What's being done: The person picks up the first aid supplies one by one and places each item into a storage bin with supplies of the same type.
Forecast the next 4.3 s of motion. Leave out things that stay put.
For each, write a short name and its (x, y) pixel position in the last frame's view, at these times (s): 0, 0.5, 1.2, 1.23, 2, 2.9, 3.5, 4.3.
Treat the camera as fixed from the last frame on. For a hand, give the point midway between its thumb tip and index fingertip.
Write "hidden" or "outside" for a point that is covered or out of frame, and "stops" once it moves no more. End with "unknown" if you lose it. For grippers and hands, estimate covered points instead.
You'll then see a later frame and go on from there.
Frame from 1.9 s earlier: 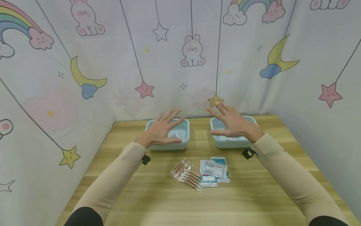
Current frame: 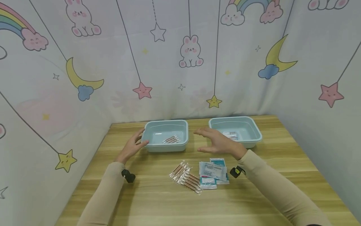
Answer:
right hand: (193, 141) (190, 147) (187, 157) (187, 157) (185, 166) (184, 176) (184, 178) (185, 181)

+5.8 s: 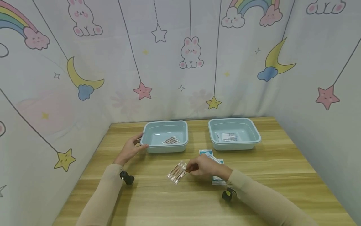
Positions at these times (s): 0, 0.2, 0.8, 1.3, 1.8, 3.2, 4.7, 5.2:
clear packet of brown cotton swabs: (191, 169) (191, 166) (188, 157) (193, 145) (194, 135) (186, 117) (175, 112) (171, 140)
right hand: (186, 171) (186, 168) (184, 159) (188, 146) (189, 136) (182, 119) (172, 113) (168, 122)

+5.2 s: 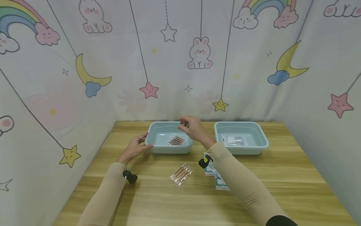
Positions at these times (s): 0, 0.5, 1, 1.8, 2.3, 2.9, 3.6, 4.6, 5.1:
right hand: (175, 123) (175, 123) (176, 124) (176, 129) (176, 132) (177, 137) (176, 149) (178, 154) (177, 158)

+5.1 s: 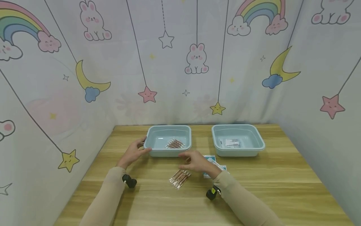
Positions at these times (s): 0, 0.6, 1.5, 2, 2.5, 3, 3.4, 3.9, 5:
clear packet of brown cotton swabs: (180, 178) (180, 178) (180, 178) (179, 177) (179, 176) (180, 177) (180, 177) (180, 177) (180, 163)
right hand: (176, 160) (176, 164) (176, 166) (176, 168) (177, 171) (179, 174) (180, 175) (180, 176) (180, 165)

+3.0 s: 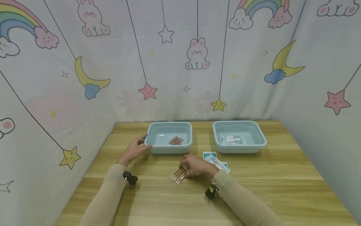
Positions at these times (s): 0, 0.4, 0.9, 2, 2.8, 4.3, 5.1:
clear packet of brown cotton swabs: (180, 174) (181, 175) (181, 174) (181, 161) (179, 157) (179, 143) (179, 137)
right hand: (180, 171) (180, 172) (181, 173) (181, 162) (180, 158) (179, 147) (180, 141)

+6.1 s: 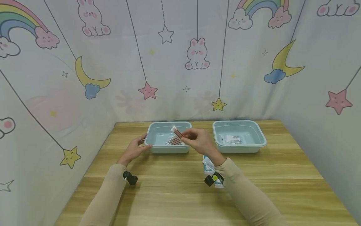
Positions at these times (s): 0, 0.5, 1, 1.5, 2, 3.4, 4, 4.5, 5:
clear packet of brown cotton swabs: (178, 133) (177, 129) (175, 126) (174, 122) (174, 120) (164, 143) stops
right hand: (179, 137) (178, 133) (176, 130) (175, 127) (174, 125) (176, 126) (177, 125) (184, 120) (196, 114)

